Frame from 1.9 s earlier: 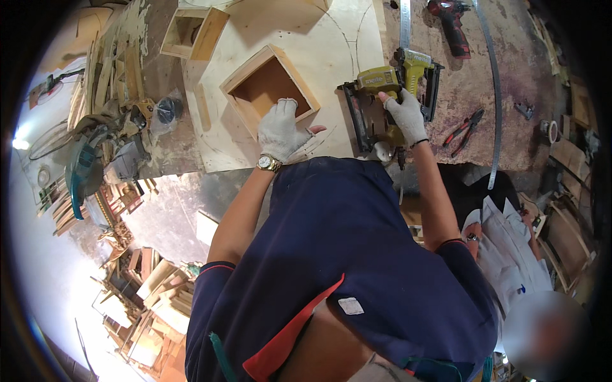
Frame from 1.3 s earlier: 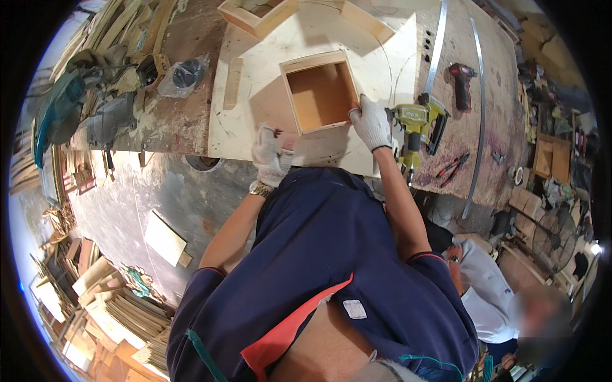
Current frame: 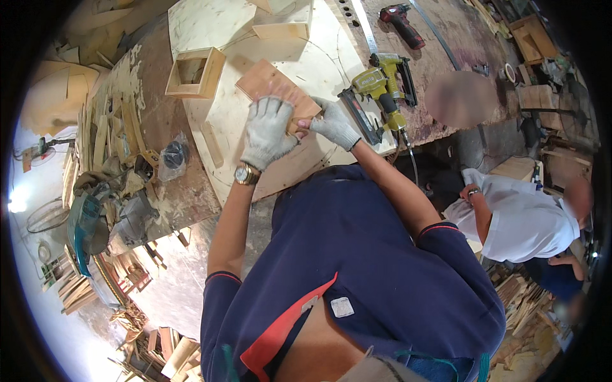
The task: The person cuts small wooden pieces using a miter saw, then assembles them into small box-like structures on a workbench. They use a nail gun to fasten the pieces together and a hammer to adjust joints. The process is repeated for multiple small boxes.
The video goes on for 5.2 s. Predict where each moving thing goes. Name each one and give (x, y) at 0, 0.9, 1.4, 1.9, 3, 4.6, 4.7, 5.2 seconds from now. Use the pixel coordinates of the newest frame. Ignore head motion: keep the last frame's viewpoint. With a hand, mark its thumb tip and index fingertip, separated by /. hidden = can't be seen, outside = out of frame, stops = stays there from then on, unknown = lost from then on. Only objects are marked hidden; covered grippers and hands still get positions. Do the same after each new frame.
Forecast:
red and black pliers: (444, 106) (444, 106) (442, 100) (430, 86) (390, 69) (309, 86) (311, 92) (304, 78)
left hand: (297, 133)/(294, 96) (298, 123)/(304, 102) (310, 103)/(308, 87) (308, 112)/(307, 85) (303, 101)/(294, 74) (312, 105)/(271, 122) stops
right hand: (298, 121)/(300, 109) (361, 89)/(360, 91) (429, 113)/(445, 112) (417, 100)/(420, 96) (375, 88)/(382, 80) (323, 85)/(302, 79) (324, 88)/(301, 82) (319, 81)/(299, 72)

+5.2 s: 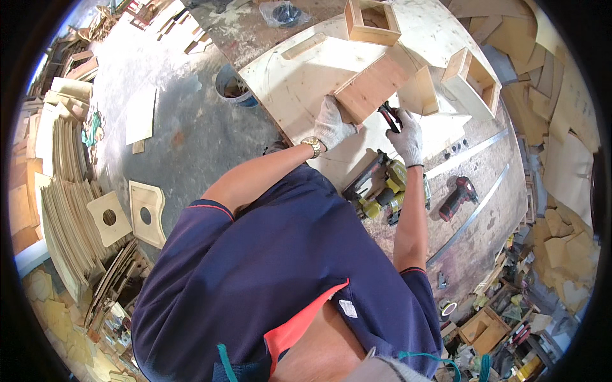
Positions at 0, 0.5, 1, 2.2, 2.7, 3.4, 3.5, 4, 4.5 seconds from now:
open wooden box with reddish plywood sides: (371, 89) (369, 93) (372, 101) (375, 100) (364, 103) (366, 99) (366, 98) (367, 102) (369, 109)
yellow nail gun with long black magazine: (377, 186) (377, 186) (377, 186) (377, 186) (377, 186) (377, 186) (377, 186) (390, 188) (387, 176)
red and black pliers: (389, 117) (403, 139) (363, 170) (332, 144) (381, 170) (419, 236) (418, 233) (404, 239) (404, 239)
left hand: (362, 128)/(339, 93) (352, 129)/(349, 87) (350, 139)/(363, 118) (376, 133)/(390, 128) (358, 130)/(388, 126) (355, 136)/(371, 134) (355, 137)/(370, 134) (373, 138)/(381, 139) (382, 138)/(397, 139)
right hand: (388, 131)/(392, 112) (391, 158)/(400, 150) (347, 166)/(356, 163) (333, 141)/(321, 138) (361, 178)/(382, 179) (404, 230)/(412, 238) (402, 223)/(413, 233) (387, 191)/(399, 193) (382, 184)/(403, 173)

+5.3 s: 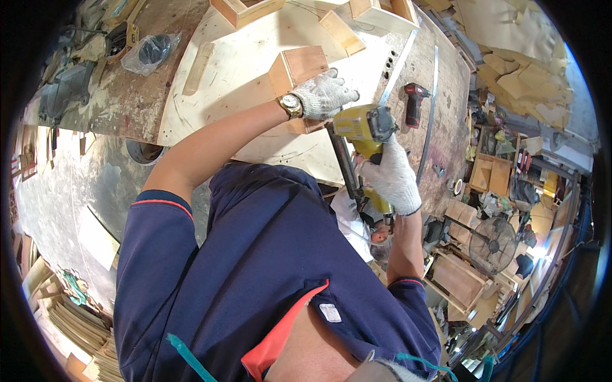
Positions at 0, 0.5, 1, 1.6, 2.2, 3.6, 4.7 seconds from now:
open wooden box with reddish plywood sides: (304, 87) (250, 84) (261, 79) (271, 83) (272, 84) (196, 103) (279, 103)
yellow nail gun with long black magazine: (363, 148) (394, 179) (362, 171) (323, 132) (307, 131) (340, 135) (346, 144)
narrow wooden strip: (197, 69) (197, 69) (197, 69) (197, 69) (197, 69) (197, 69) (206, 56)
left hand: (339, 106)/(348, 97) (310, 106)/(303, 95) (281, 66)/(280, 44) (285, 75)/(281, 46) (288, 77)/(282, 49) (175, 106)/(156, 101) (197, 76)/(195, 65)
right hand: (364, 158)/(374, 135) (386, 180)/(396, 165) (354, 174)/(364, 161) (321, 133)/(331, 118) (307, 135)/(319, 120) (317, 137)/(338, 118) (294, 132)/(310, 127)

